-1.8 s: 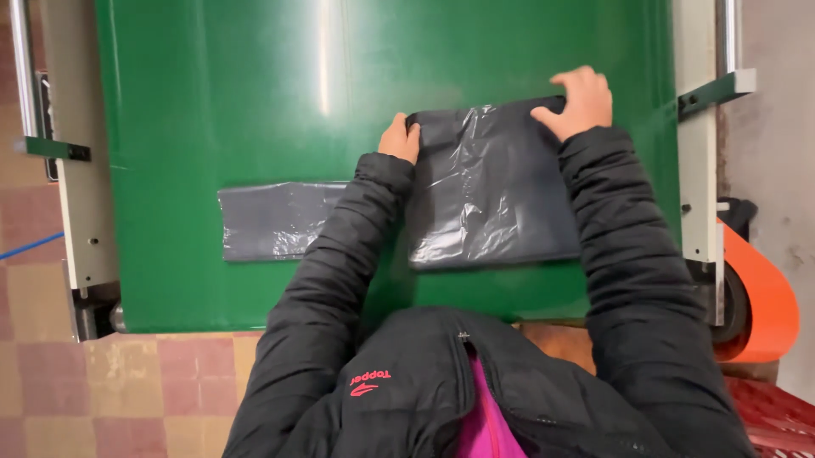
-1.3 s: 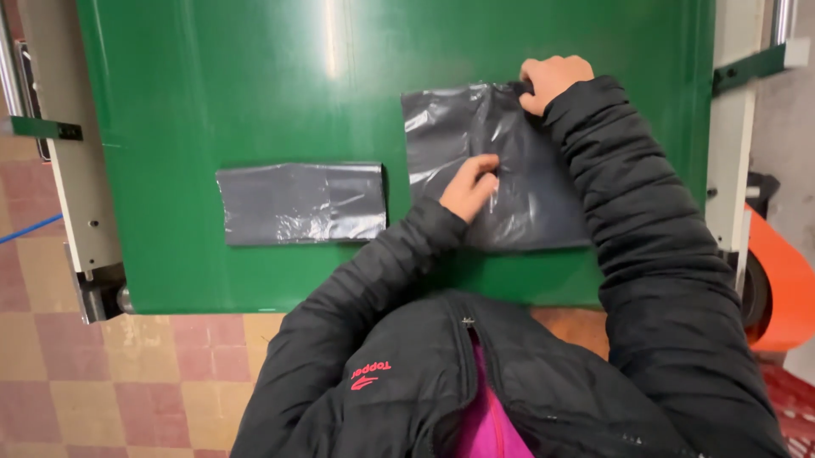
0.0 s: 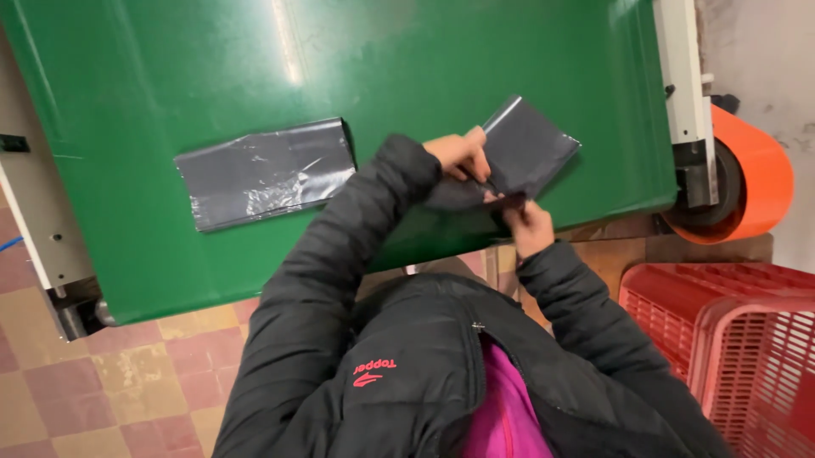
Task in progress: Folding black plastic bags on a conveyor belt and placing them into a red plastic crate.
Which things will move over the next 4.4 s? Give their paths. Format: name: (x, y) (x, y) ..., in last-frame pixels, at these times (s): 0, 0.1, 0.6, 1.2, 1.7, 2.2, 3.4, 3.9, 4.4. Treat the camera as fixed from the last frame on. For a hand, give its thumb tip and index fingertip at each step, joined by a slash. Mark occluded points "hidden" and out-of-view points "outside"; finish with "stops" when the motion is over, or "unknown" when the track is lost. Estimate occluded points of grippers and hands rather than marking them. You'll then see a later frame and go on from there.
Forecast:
black plastic bag: (509, 159) (509, 157) (467, 159) (467, 159) (467, 159) (467, 159) (511, 238) (611, 330) hidden
black plastic bag: (265, 174) (265, 174) (265, 174) (315, 159) (338, 148) (390, 151) (482, 206) (606, 322) hidden
left hand: (485, 172)/(479, 184) (482, 159)/(475, 167) (385, 186)/(366, 169) (256, 231)/(253, 230) (272, 149)/(264, 148) (323, 174)/(308, 160) (493, 216)/(518, 204) (459, 223)/(445, 221) (340, 256)/(335, 263)
right hand: (507, 207)/(500, 199) (529, 192)/(522, 180) (510, 197)/(522, 181) (275, 234)/(248, 202) (343, 167)/(341, 173) (389, 169)/(422, 150) (517, 239)/(535, 203) (623, 346)/(635, 354) (591, 255)/(594, 248)

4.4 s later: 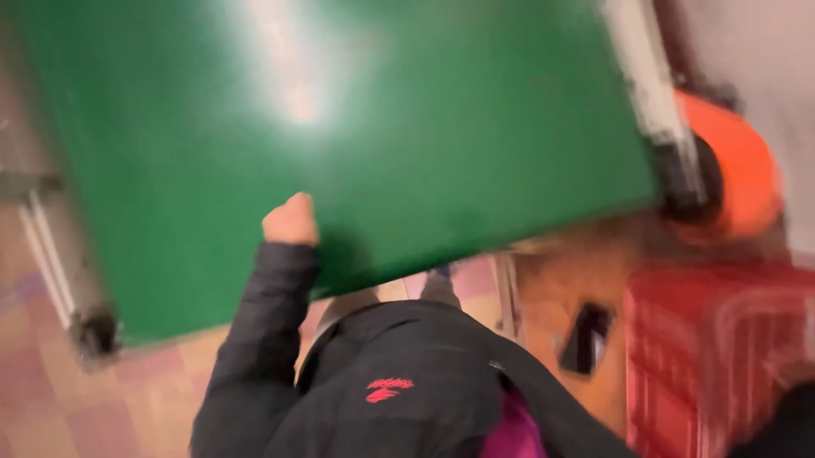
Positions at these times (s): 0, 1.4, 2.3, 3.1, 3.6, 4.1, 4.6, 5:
black smartphone: (587, 337) (587, 337) (587, 337) (571, 290) (583, 290) (589, 287) (665, 438) (665, 438)
red plastic crate: (745, 363) (745, 363) (745, 363) (712, 372) (706, 366) (720, 369) (770, 421) (770, 421)
left hand: (304, 199)/(302, 208) (171, 195)/(130, 182) (520, 278)/(516, 277) (550, 306)/(553, 303) (532, 298)/(546, 297) (538, 292)/(551, 293) (480, 278)/(470, 290) (423, 360)/(413, 362)

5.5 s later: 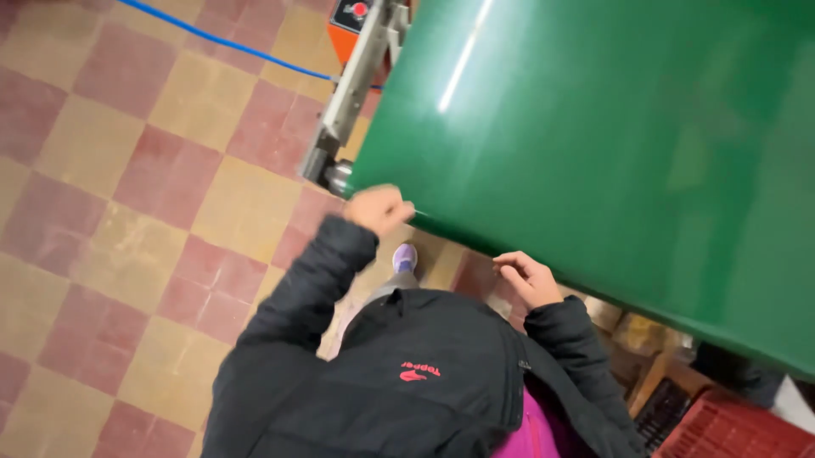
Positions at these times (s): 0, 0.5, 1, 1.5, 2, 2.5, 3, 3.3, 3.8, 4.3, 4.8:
left hand: (409, 213)/(395, 216) (379, 68)/(365, 40) (464, 209)/(458, 210) (445, 220)/(427, 223) (466, 212)/(479, 177) (463, 174)/(488, 163) (500, 71)/(511, 71) (460, 174)/(453, 162) (396, 262)/(401, 233) (419, 233)/(422, 227) (423, 187)/(410, 189)
right hand: (506, 267)/(499, 260) (495, 258)/(493, 252) (535, 309)/(533, 305) (515, 285)/(514, 283) (450, 180)/(427, 171) (474, 133)/(475, 121) (414, 170)/(431, 173) (448, 155)/(461, 128) (436, 237)/(426, 224) (430, 231)/(419, 221) (521, 202)/(516, 194)

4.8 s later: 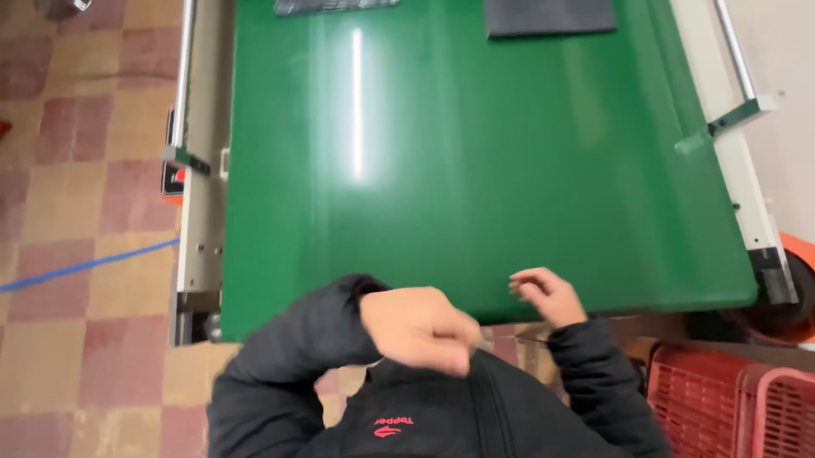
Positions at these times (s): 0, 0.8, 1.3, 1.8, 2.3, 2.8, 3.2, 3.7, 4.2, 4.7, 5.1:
black plastic bag: (550, 15) (559, 175) (522, 191) (486, 174) (480, 178) (478, 180) (492, 197) (494, 202) (499, 196) (494, 212) (451, 225)
left hand: (463, 368)/(446, 367) (500, 305)/(521, 258) (489, 310)/(498, 294) (433, 127)/(433, 120) (432, 122)/(421, 116) (440, 147)/(466, 157) (422, 171)/(436, 177) (490, 210)/(488, 175) (458, 244)/(454, 241) (467, 193)/(453, 197) (363, 271)/(340, 236)
right hand: (523, 286)/(515, 279) (622, 240)/(667, 239) (614, 298)/(627, 289) (588, 127)/(570, 153) (515, 144)/(531, 120) (518, 146)/(523, 142) (522, 233)/(517, 223) (471, 202)/(493, 171) (464, 249)/(469, 217) (510, 228)/(503, 221) (400, 255)/(401, 228)

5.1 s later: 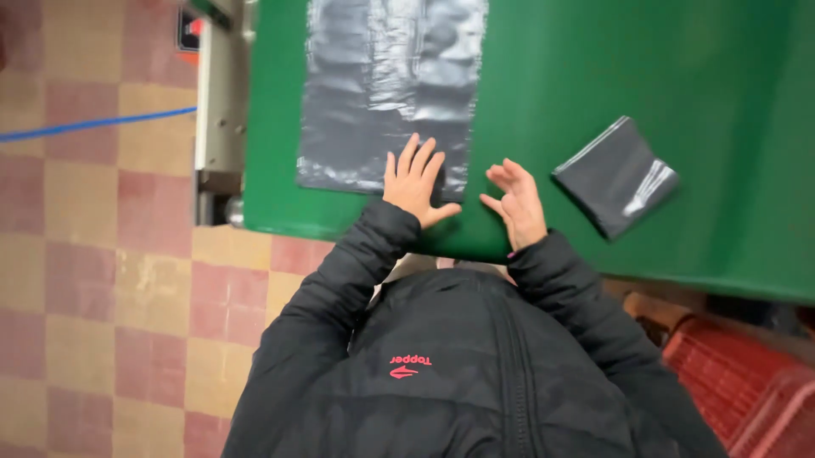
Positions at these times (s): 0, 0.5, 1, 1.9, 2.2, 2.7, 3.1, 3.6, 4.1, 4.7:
black plastic bag: (615, 178) (615, 178) (615, 178) (615, 178) (615, 178) (615, 178) (615, 178) (615, 178) (579, 180) (564, 179)
black plastic bag: (392, 83) (378, 75) (423, 66) (408, 46) (403, 70) (406, 87) (460, 109) (459, 113) (581, 169) (578, 179)
left hand: (460, 202)/(444, 155) (379, 185)/(381, 175) (353, 7)/outside (411, 16)/(422, 6) (309, 21)/(356, 28) (346, 124)/(345, 110) (420, 96)/(425, 118) (437, 88)/(420, 79) (557, 144)/(541, 133) (577, 157)/(563, 123)
right hand: (510, 196)/(513, 162) (429, 187)/(422, 179) (506, 42)/(510, 36) outside (438, 104)/(431, 99) (427, 130)/(422, 112) (447, 165)/(443, 152) (475, 139)/(469, 134) (602, 172)/(643, 177) (609, 181)/(646, 178)

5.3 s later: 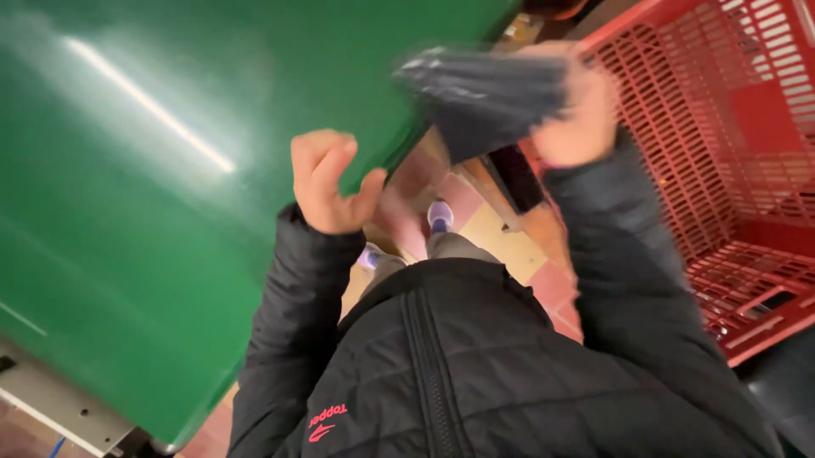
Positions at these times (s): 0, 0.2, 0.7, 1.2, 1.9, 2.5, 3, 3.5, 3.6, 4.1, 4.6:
black plastic bag: (494, 102) (760, 63) hidden hidden hidden hidden hidden hidden hidden hidden hidden
black plastic bag: (490, 97) (762, 56) (570, 110) (591, 61) hidden hidden hidden hidden hidden hidden hidden
black plastic bag: hidden hidden hidden hidden outside outside (289, 36) (321, 57) (320, 56) (308, 63) (331, 60)
left hand: (375, 164)/(352, 149) (382, 186)/(366, 189) (373, 197)/(369, 215) (354, 189)/(357, 209) (379, 166)/(364, 169) (415, 114)/(382, 68) (275, 160)/(276, 149) (182, 35)/(176, 37) (186, 33)/(179, 38) (273, 55)/(246, 29) (195, 88)/(250, 59)
right hand: (523, 97)/(521, 78) (754, 80)/(784, 60) (581, 128)/(588, 121) (615, 34)/(631, 37) outside outside outside/(422, 7) outside outside outside (331, 61)/(322, 59)

